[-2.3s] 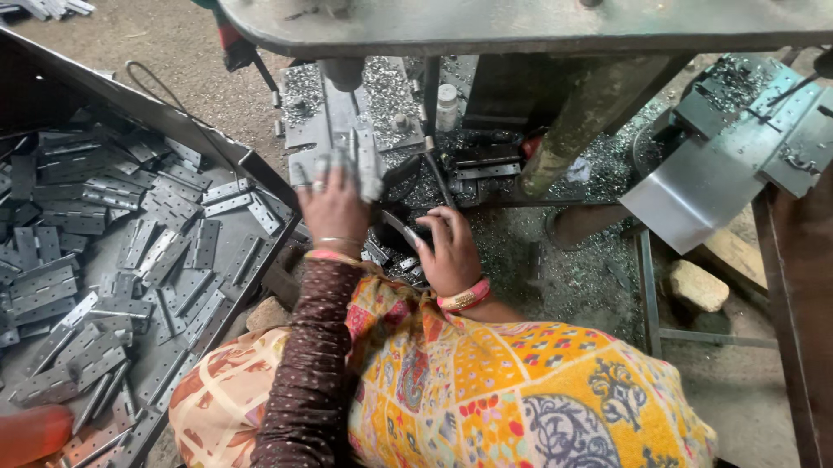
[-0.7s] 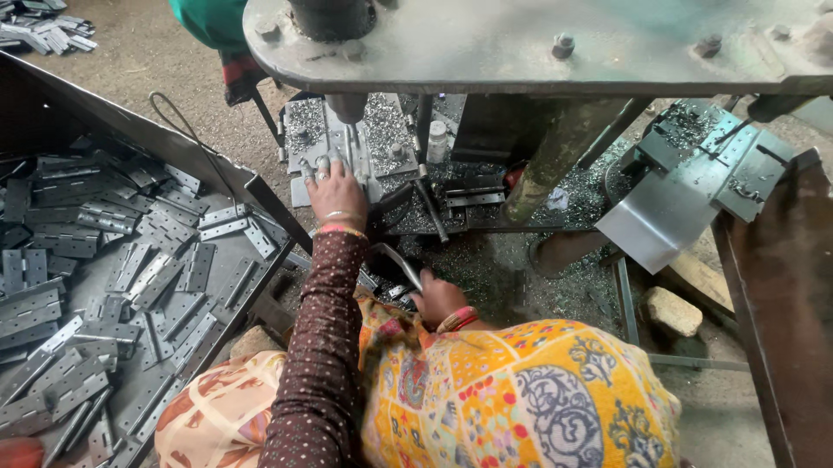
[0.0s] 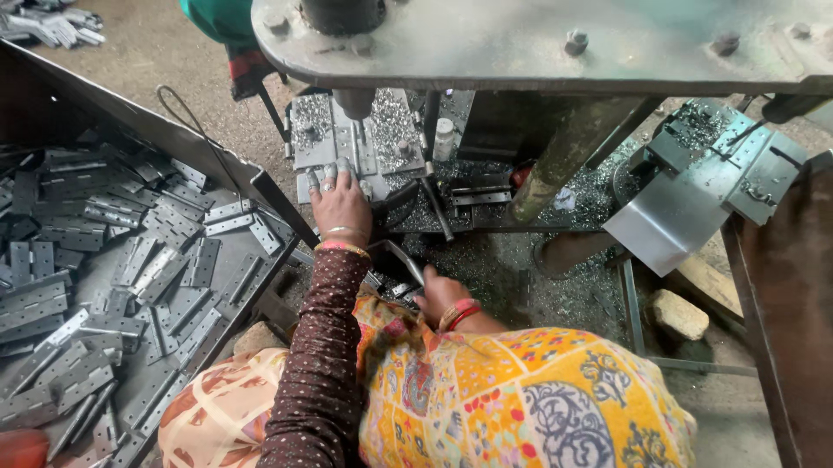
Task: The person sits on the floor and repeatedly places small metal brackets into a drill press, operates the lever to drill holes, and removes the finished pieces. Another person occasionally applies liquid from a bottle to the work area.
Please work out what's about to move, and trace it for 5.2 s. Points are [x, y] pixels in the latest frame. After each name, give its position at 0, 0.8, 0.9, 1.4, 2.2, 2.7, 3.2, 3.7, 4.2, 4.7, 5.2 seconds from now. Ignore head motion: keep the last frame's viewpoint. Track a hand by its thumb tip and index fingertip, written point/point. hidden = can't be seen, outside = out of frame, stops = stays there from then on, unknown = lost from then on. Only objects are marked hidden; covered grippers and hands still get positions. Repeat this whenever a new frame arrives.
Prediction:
bent metal drill press lever: [401, 255] [396, 243] [403, 256] [402, 251] [371, 236] [370, 237] [376, 237] [380, 237] [383, 238] stops
perforated steel hinge: [354, 149] [349, 136] [349, 137] [352, 137] [339, 124] stops
perforated steel hinge: hidden hidden hidden hidden hidden hidden hidden [213, 298] [202, 294] [206, 284] [321, 170]
left hand: [355, 192]/[351, 170] [359, 170]/[353, 168] [356, 169]/[350, 161] [357, 173]/[352, 169] [172, 308]/[147, 302] [196, 326]/[179, 324] [184, 303]/[188, 297] [207, 316]/[195, 302] [193, 314]/[184, 303] [198, 304]/[179, 284] [297, 198]/[325, 158]
right hand: [414, 296]/[431, 281] [410, 285]/[427, 266] [413, 290]/[429, 275] [415, 290]/[432, 276] [403, 256]/[404, 246] [404, 254]/[405, 251] [408, 255]/[409, 250] [410, 255]/[411, 250] [410, 256]/[411, 251] [405, 262]/[408, 257] [406, 267]/[411, 259]

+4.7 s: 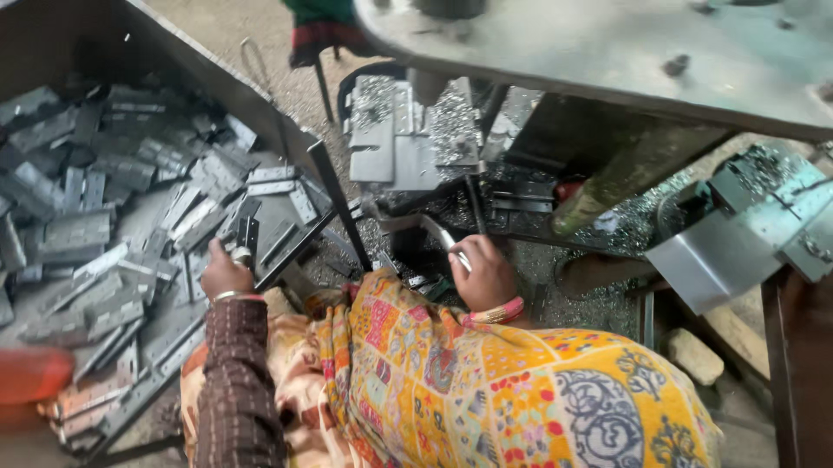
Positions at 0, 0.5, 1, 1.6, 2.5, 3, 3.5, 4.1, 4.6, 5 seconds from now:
bent metal drill press lever: [433, 227] [439, 227] [439, 230] [439, 232] [436, 247] [434, 242] [434, 235] [434, 238] [436, 238] [434, 245]
perforated steel hinge: [245, 239] [386, 148] [382, 145] [397, 155] [411, 145] [411, 148] [410, 141] [413, 127] stops
left hand: [234, 257]/[220, 234] [357, 171]/[392, 138] [396, 173]/[379, 141] [381, 190]/[396, 146] [419, 175]/[403, 153] [407, 181]/[400, 162] [407, 178]/[400, 160] [413, 164]/[404, 147] [410, 171]/[403, 156] [409, 169]/[402, 146]
right hand: [453, 255]/[456, 249] [452, 259]/[458, 252] [449, 263]/[456, 255] [450, 264]/[455, 256] [444, 282]/[462, 273] [443, 284]/[461, 270] [441, 278]/[461, 263] [440, 277]/[460, 265] [440, 277]/[461, 265] [440, 283]/[460, 274]

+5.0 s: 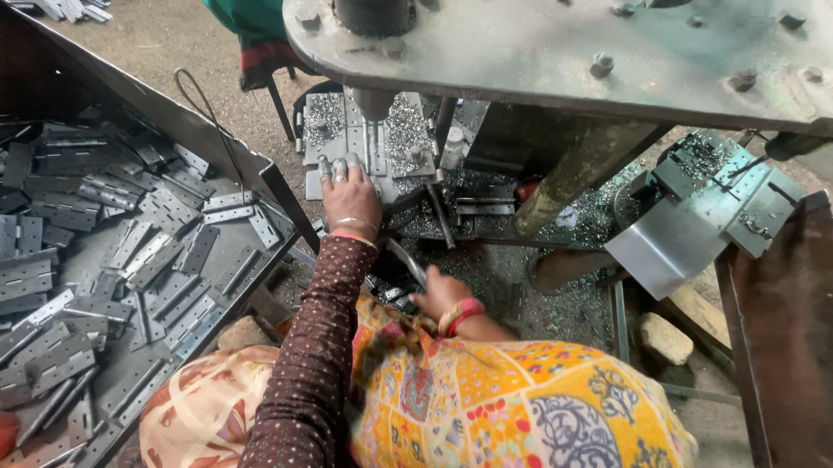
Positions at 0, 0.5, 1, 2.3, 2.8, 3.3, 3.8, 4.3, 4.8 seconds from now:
perforated steel hinge: [364, 143] [364, 135] [369, 121] hidden hidden hidden hidden hidden hidden
perforated steel hinge: hidden hidden hidden [347, 183] [366, 159] [366, 145] [366, 139] [367, 136] [358, 134]
left hand: [367, 184]/[358, 162] [371, 176]/[361, 167] [370, 169]/[364, 161] [367, 203]/[337, 181] [379, 181]/[361, 157] [370, 182]/[361, 170] [370, 175]/[362, 157] [368, 173]/[364, 150] [363, 191]/[360, 174]
right hand: [413, 293]/[433, 282] [417, 298]/[435, 287] [418, 296]/[434, 284] [425, 263]/[430, 239] [416, 297]/[431, 268] [414, 290]/[430, 273] [411, 284]/[431, 269] [412, 286]/[432, 272] [418, 289]/[435, 275]

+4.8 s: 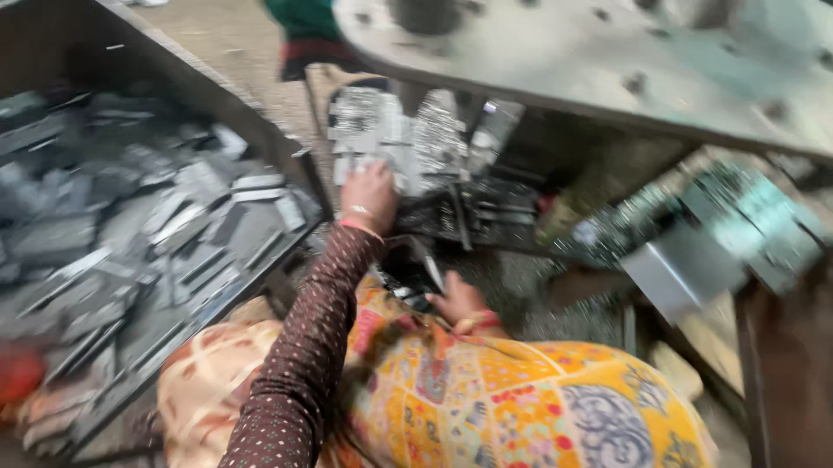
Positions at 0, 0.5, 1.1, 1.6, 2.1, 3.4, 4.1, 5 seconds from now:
bent metal drill press lever: [419, 251] [402, 233] [399, 235] [404, 238] [412, 241] [416, 261] [414, 257] [414, 264]
perforated steel hinge: [394, 134] [380, 120] [380, 120] [380, 120] [380, 120] hidden hidden hidden
perforated steel hinge: hidden [67, 316] [67, 316] [81, 315] [189, 254] [392, 165] [391, 152] [390, 141]
left hand: [391, 189]/[390, 173] [194, 266]/[171, 261] [152, 279]/[67, 280] [133, 282]/[120, 279] [204, 250]/[187, 246] [389, 198]/[386, 176] [385, 192]/[383, 180] [386, 175]/[382, 165]
right hand: [432, 291]/[449, 280] [431, 261]/[432, 259] [436, 267]/[436, 265] [439, 268]/[438, 267] [430, 269]/[434, 266] [426, 298]/[440, 292] stops

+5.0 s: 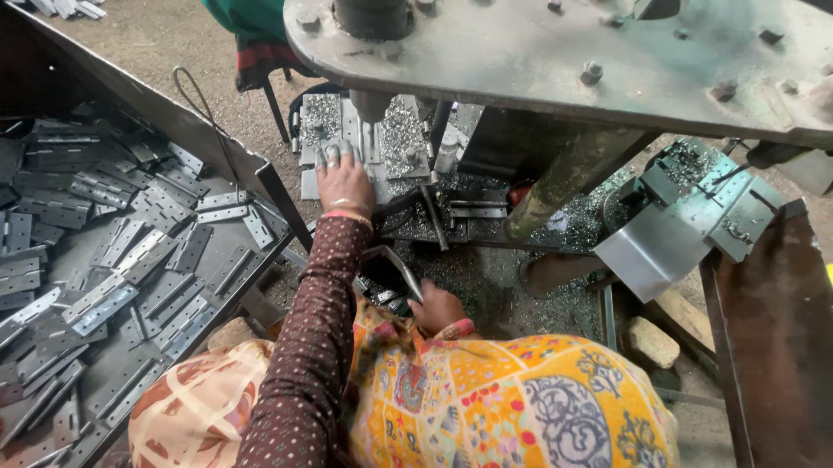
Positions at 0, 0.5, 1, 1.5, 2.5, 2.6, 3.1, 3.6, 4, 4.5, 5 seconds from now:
perforated steel hinge: hidden hidden [366, 172] [345, 158] [362, 162] [361, 159] [361, 157] [359, 144] [360, 143] [362, 139] [351, 124]
left hand: [360, 176]/[355, 165] [363, 163]/[358, 147] [371, 212]/[366, 193] [360, 168]/[351, 168] [365, 192]/[358, 172] [365, 189]/[354, 168] [365, 182]/[355, 169] stops
right hand: [409, 299]/[425, 288] [412, 296]/[427, 288] [407, 269]/[418, 255] [414, 269]/[422, 251] [408, 277]/[418, 257] [405, 288]/[420, 259] [409, 298]/[425, 288] [404, 294]/[422, 279] [402, 289]/[423, 274] [407, 292]/[425, 280] [410, 296]/[426, 289]

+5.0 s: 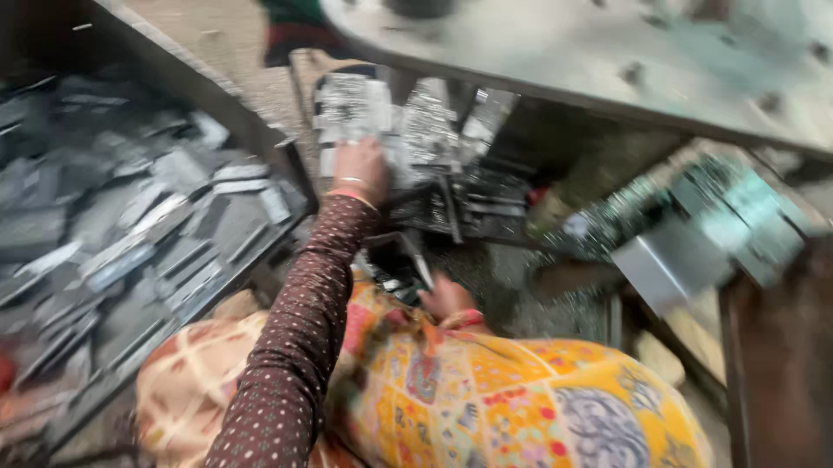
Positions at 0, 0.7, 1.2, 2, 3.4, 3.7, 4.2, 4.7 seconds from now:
bent metal drill press lever: [413, 251] [394, 233] [398, 240] [406, 242] [406, 254] [406, 246] stops
perforated steel hinge: hidden [68, 278] [94, 259] [350, 153] [384, 143] [384, 138] [384, 131] [385, 127]
left hand: [386, 170]/[377, 157] [138, 270]/[98, 247] [120, 255]/[121, 260] [354, 172]/[347, 141] [386, 180]/[374, 162] [388, 173]/[380, 162] [382, 172]/[379, 154] [380, 166]/[378, 150]
right hand: [420, 291]/[435, 285] [431, 263]/[430, 259] [431, 268]/[431, 265] [415, 293]/[414, 272] [414, 296]/[431, 281] [413, 287]/[433, 272] stops

